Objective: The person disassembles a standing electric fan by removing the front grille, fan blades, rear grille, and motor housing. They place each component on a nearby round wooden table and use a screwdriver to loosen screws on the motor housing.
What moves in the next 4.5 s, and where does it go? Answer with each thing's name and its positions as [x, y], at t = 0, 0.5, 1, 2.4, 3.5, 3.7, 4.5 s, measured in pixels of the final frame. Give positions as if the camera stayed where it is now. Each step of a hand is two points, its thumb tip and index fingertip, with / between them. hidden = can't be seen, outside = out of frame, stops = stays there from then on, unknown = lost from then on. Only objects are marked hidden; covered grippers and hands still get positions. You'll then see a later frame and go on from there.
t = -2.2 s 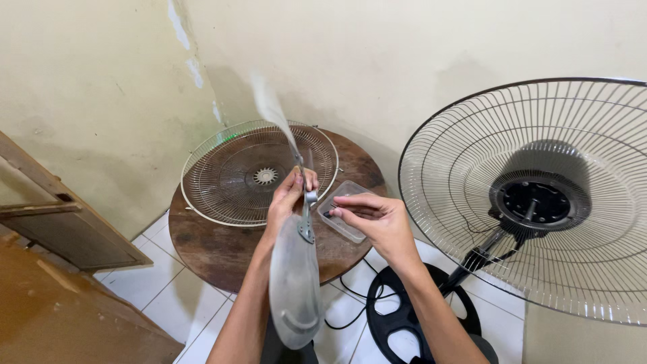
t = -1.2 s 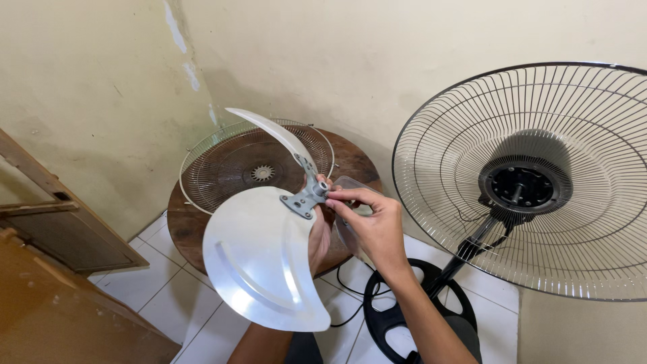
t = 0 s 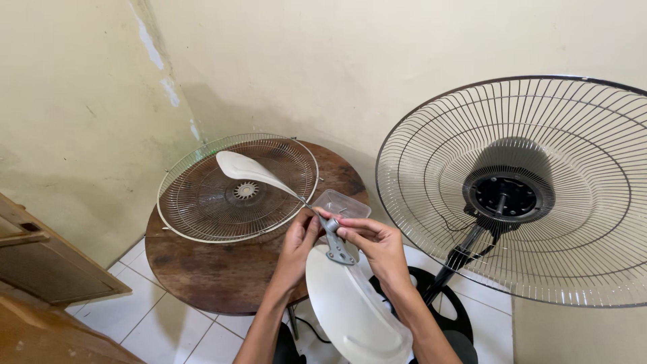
three-blade fan propeller: [330, 229] [332, 232] [317, 225] [298, 195] [243, 181] [249, 186] [238, 178]
left hand: [317, 217]/[328, 217] [318, 224]/[329, 221] [304, 219]/[311, 216] [288, 196]/[291, 201] [221, 204]/[221, 203] [228, 209]/[228, 207] [251, 200]/[250, 182]
right hand: [343, 233]/[339, 220] [343, 239]/[341, 224] [347, 235]/[343, 224] [323, 214]/[317, 217] [298, 195]/[301, 179] [300, 200]/[305, 183] [281, 200]/[274, 179]

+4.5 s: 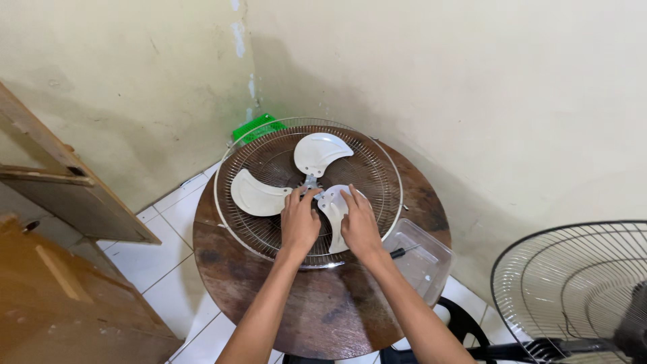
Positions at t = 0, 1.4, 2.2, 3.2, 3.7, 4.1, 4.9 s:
three-blade fan propeller: [310, 186] [324, 192] stops
black wire rear fan grille: [578, 298] outside outside outside outside stops
left hand: [314, 211]/[317, 188] outside outside outside [605, 342]/[616, 344] [429, 266]/[432, 259] [401, 257]/[401, 237]
right hand: [348, 218]/[346, 190] outside outside outside outside [481, 301]/[486, 274] [421, 274]/[436, 251]

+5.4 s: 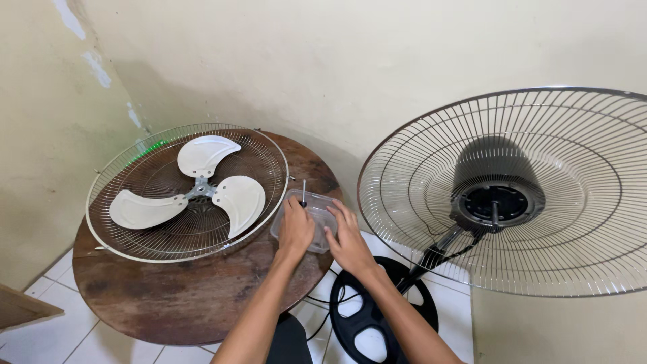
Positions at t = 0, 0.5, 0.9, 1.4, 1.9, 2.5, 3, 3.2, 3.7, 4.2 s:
black wire rear fan grille: [500, 196] [500, 196] [500, 196] [522, 202] [518, 201] [519, 197] [516, 195] [517, 198] stops
black-handled screwdriver: [303, 200] [374, 184] [512, 215] [529, 214] [529, 210] [531, 206] [534, 206] [531, 206] [506, 201] [521, 199]
left hand: [307, 212]/[299, 203] [374, 189]/[368, 170] [486, 230]/[499, 195] [504, 228]/[510, 198] [503, 228]/[505, 199] [505, 220]/[510, 191] [508, 219]/[514, 190] [507, 215]/[511, 188] [492, 204]/[494, 184] [502, 205]/[502, 184]
right hand: [326, 228]/[329, 207] [420, 226]/[422, 206] [587, 241]/[643, 223] outside [646, 169]/outside outside [641, 157]/outside [642, 162]/outside outside outside

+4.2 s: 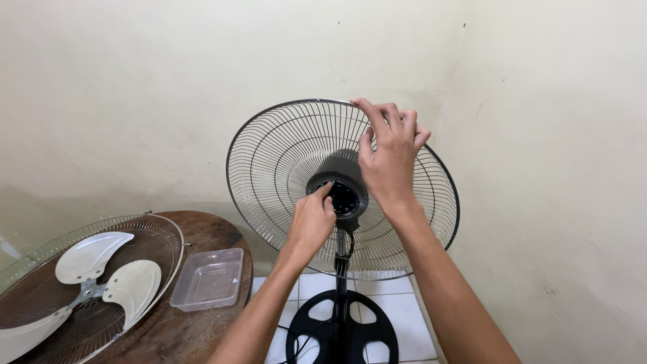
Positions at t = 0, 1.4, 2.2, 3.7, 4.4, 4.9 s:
black-handled screwdriver: [330, 188] [325, 182] [323, 185] [321, 182] [317, 185] [314, 191]
left hand: [328, 198]/[328, 185] [326, 187]/[315, 194] [317, 187]/[319, 204] [321, 178]/[315, 199] [316, 189]/[310, 186] [318, 196]/[313, 186]
right hand: [368, 135]/[356, 104] [400, 148]/[394, 149] [399, 156]/[392, 151] [400, 161]/[395, 158] [406, 170]/[399, 159] [401, 174]/[399, 160]

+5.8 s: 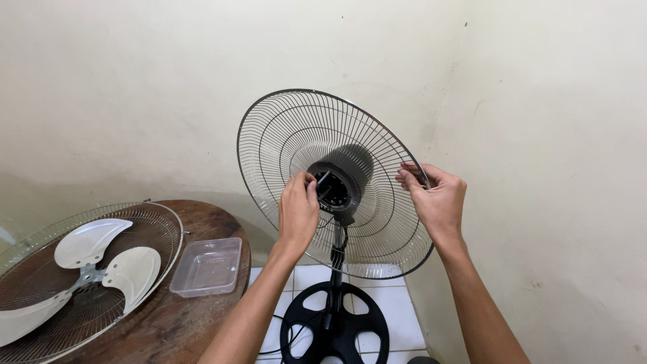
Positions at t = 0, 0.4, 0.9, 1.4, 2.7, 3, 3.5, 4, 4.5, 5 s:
left hand: [313, 181]/[313, 180] [313, 183]/[308, 179] [313, 191]/[308, 184] [315, 192]/[306, 184] [317, 189]/[310, 181] [315, 183]/[314, 179] [320, 182]/[317, 179] [317, 189]/[311, 182] [318, 194]/[312, 180] [314, 185]/[312, 183]

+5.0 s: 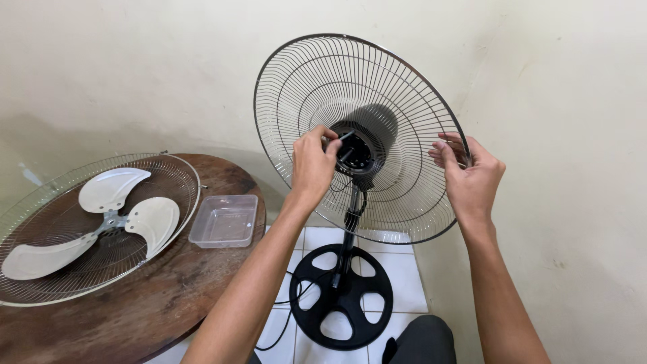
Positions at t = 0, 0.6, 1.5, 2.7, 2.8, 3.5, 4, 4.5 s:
black wire rear fan grille: [360, 141] [361, 146] [361, 146] [361, 146] [361, 146] [359, 149] [358, 151] [330, 149]
black-handled screwdriver: [341, 140] [337, 143] [338, 142] [340, 144] [337, 149] [340, 145] [336, 148] [310, 149]
left hand: [336, 142]/[333, 139] [333, 144]/[331, 140] [338, 146]/[332, 133] [333, 146]/[331, 143] [342, 155]/[331, 144] [337, 151]/[332, 144] [331, 147]/[330, 146] [302, 152]/[305, 145]

